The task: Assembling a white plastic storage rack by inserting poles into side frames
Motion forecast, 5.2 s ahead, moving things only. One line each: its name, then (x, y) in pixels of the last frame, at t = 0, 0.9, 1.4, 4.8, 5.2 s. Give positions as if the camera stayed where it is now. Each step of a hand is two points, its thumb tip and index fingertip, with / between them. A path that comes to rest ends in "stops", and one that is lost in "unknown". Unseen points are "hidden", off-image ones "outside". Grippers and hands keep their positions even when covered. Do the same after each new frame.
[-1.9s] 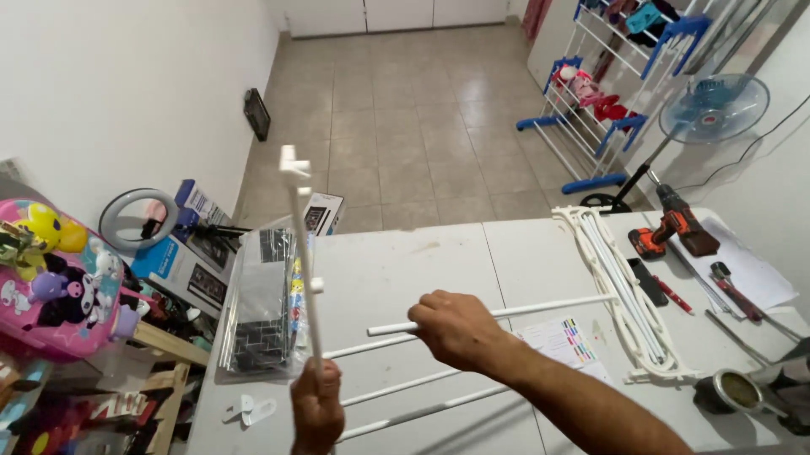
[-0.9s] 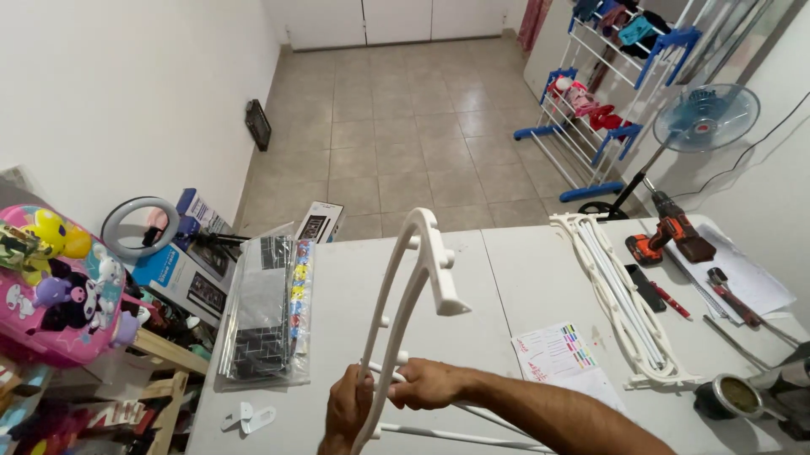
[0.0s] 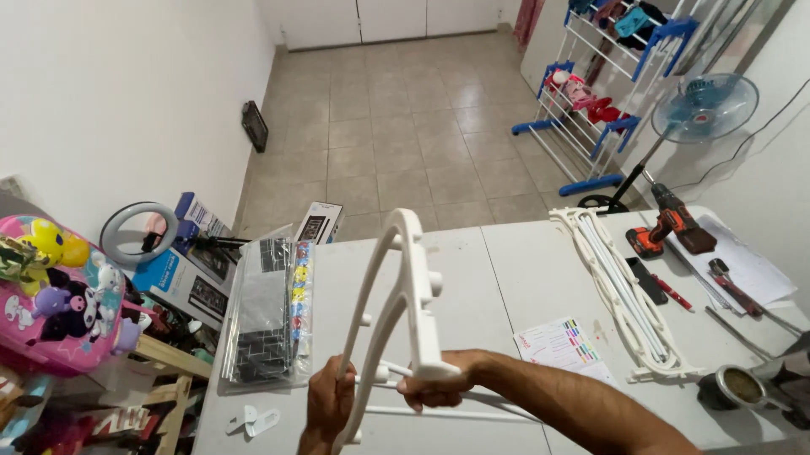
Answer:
white plastic side frame: (386, 322) (340, 293) (142, 321) (285, 290) (394, 306)
white rack pole: (487, 399) (480, 381) (544, 311) hidden hidden
white rack pole: (475, 393) (379, 365) (565, 343) hidden hidden
white rack pole: (462, 415) (461, 414) (385, 345) (539, 374) (550, 399)
white rack pole: hidden (462, 436) (367, 324) (490, 414) (581, 429)
left hand: (348, 374)/(351, 379) (344, 351)/(349, 364) (234, 370)/(258, 381) (339, 392)/(353, 393) (409, 370)/(391, 354)
right hand: (397, 385)/(418, 409) (392, 371)/(411, 386) (454, 325)/(470, 319) (605, 335)/(609, 309) (475, 420)/(487, 412)

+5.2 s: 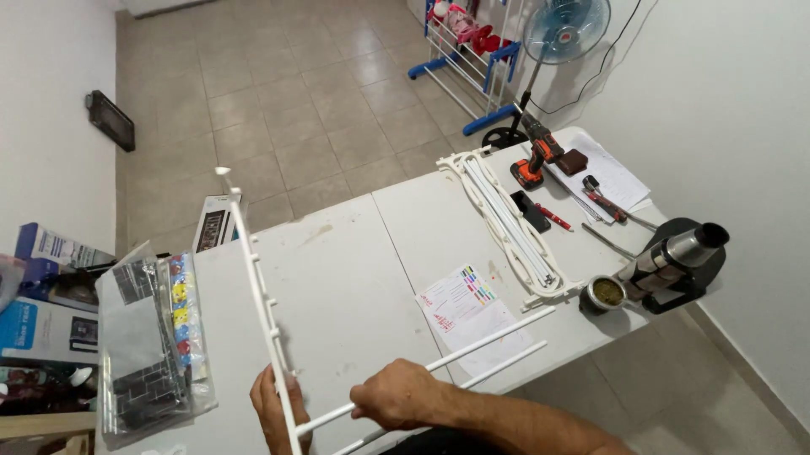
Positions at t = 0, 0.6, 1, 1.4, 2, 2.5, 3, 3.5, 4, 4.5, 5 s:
white plastic side frame: (263, 316) (254, 291) (243, 282) (256, 268) (247, 264) (276, 269) (312, 274) (296, 289) (255, 304) (283, 282) (218, 309)
white rack pole: (433, 367) (393, 407) (399, 376) (394, 365) (389, 359) (411, 393) (371, 429) (415, 422) (432, 399) (406, 417) (425, 386)
white rack pole: (468, 383) (388, 405) (407, 370) (401, 356) (368, 356) (386, 386) (298, 393) (407, 411) (405, 389) (380, 405) (411, 378)
left hand: (288, 380)/(272, 366) (273, 430)/(283, 426) (257, 385)/(271, 402) (262, 366)/(273, 382) (256, 364)/(272, 378) (264, 379)/(267, 401) (277, 400)/(281, 410) (286, 405)/(282, 425) (271, 393)/(280, 414) (271, 399)/(267, 421) (244, 398)/(254, 414)
right hand: (353, 415)/(370, 401) (288, 427)/(312, 448) (284, 402)/(310, 402) (290, 382)/(313, 389) (287, 379)/(306, 374) (294, 394)/(321, 396) (290, 418)/(318, 436) (312, 432)/(329, 435) (320, 410)/(345, 404) (320, 409)/(349, 426) (360, 374)/(374, 379)

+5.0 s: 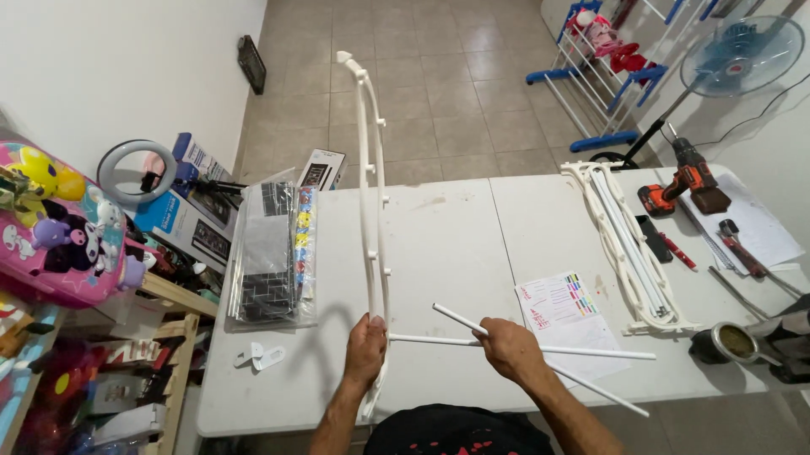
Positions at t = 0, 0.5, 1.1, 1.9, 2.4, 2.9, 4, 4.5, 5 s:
white plastic side frame: (373, 234) (388, 251) (394, 277) (428, 265) (433, 241) (476, 267) (424, 232) (414, 241) (405, 192)
white rack pole: (542, 361) (496, 363) (478, 329) (536, 366) (575, 310) (520, 342) (561, 320) (535, 353) (545, 283)
white rack pole: (538, 348) (517, 358) (535, 351) (524, 359) (596, 312) (546, 393) (587, 327) (503, 357) (568, 276)
left hand: (378, 316)/(381, 334) (374, 313)/(404, 317) (410, 314)/(405, 322) (437, 338)/(436, 323) (452, 244)/(445, 271) (471, 339)/(470, 318) (426, 235)/(421, 265) (388, 315)/(395, 299) (402, 197)/(401, 230)
right hand: (477, 331)/(488, 341) (444, 354)/(445, 358) (470, 333)/(485, 344) (490, 347)/(501, 374) (510, 286)/(520, 286) (500, 347)/(493, 372) (507, 292)/(520, 301) (512, 356)/(529, 384) (527, 271)/(538, 273)

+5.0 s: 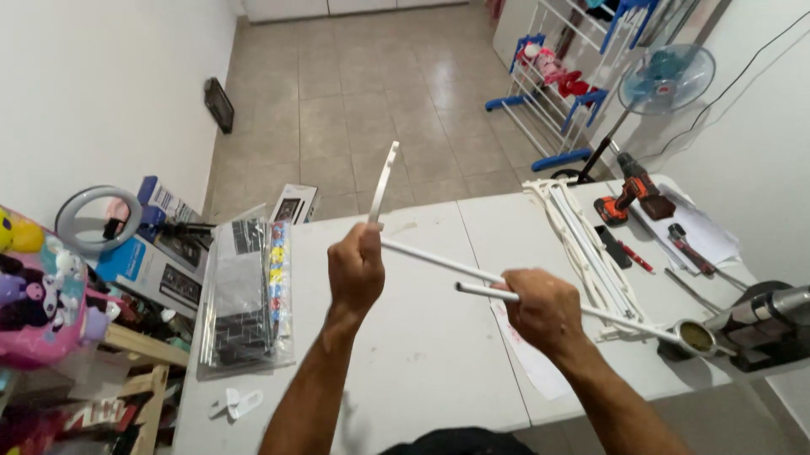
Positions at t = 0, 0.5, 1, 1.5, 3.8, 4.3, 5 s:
white plastic side frame: (373, 221) (372, 216) (334, 214) (353, 281) hidden (575, 242) (565, 223)
white rack pole: (513, 297) (498, 302) (572, 298) (631, 398) hidden hidden hidden
white rack pole: (532, 288) (470, 297) (585, 311) (630, 351) hidden hidden hidden
left hand: (371, 226)/(372, 258) (377, 233)/(369, 250) (319, 260)/(334, 275) (330, 306)/(328, 317) unknown
right hand: (495, 287)/(506, 288) (478, 304)/(487, 321) (547, 292)/(564, 306) (623, 353)/(625, 370) (577, 297)/(571, 289) (616, 330)/(617, 269) (603, 306)/(619, 271)

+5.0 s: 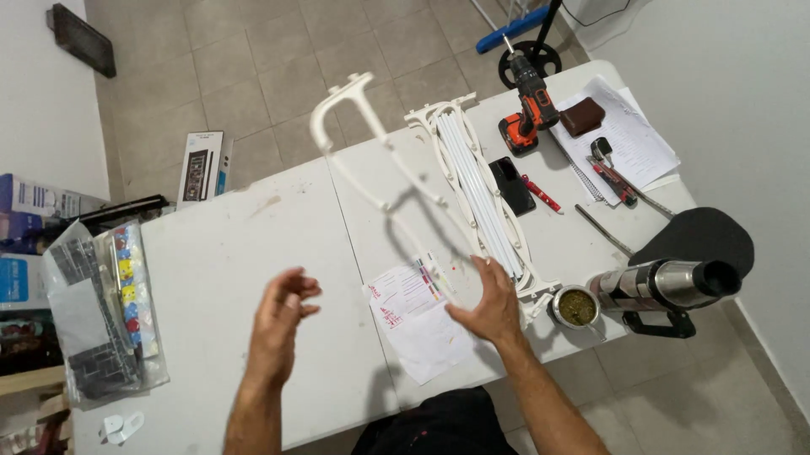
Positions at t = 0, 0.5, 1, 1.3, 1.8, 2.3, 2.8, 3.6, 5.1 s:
white plastic side frame: (405, 202) (473, 193) (476, 190) (468, 168) (375, 204) (409, 218) (326, 318) (474, 191) (470, 191)
right hand: (447, 308)/(474, 256) (462, 247)/(496, 217) (468, 252)/(502, 226) (470, 243)/(499, 218) (451, 264)/(437, 259) (453, 289)/(460, 250) (445, 337)/(416, 265) (460, 247)/(501, 217) (482, 240)/(506, 223)

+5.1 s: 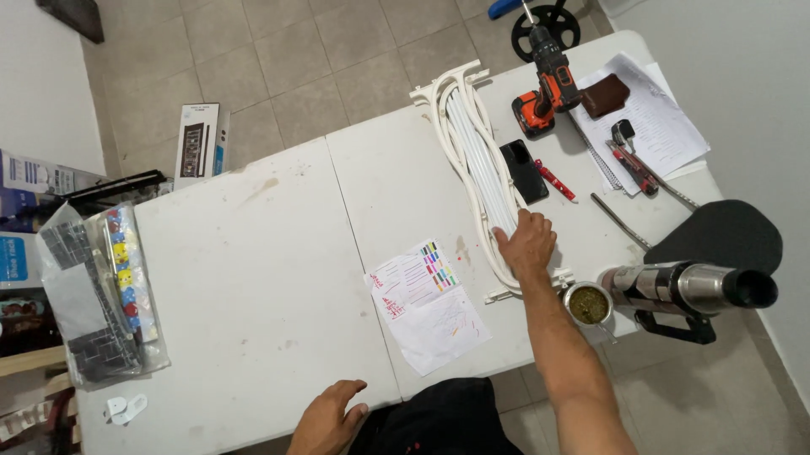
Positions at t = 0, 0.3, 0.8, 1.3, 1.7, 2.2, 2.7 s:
left hand: (363, 406)/(364, 385) (364, 406)/(366, 386) (363, 409)/(366, 388) (363, 406)/(364, 388) (363, 410)/(365, 389) (364, 411)/(366, 391) (389, 399)/(394, 378)
right hand: (496, 234)/(523, 217) (480, 258)/(517, 221) (480, 254)/(516, 229) (478, 259)/(517, 226) (483, 259)/(516, 224) (483, 265)/(512, 232) (449, 414)/(449, 392)

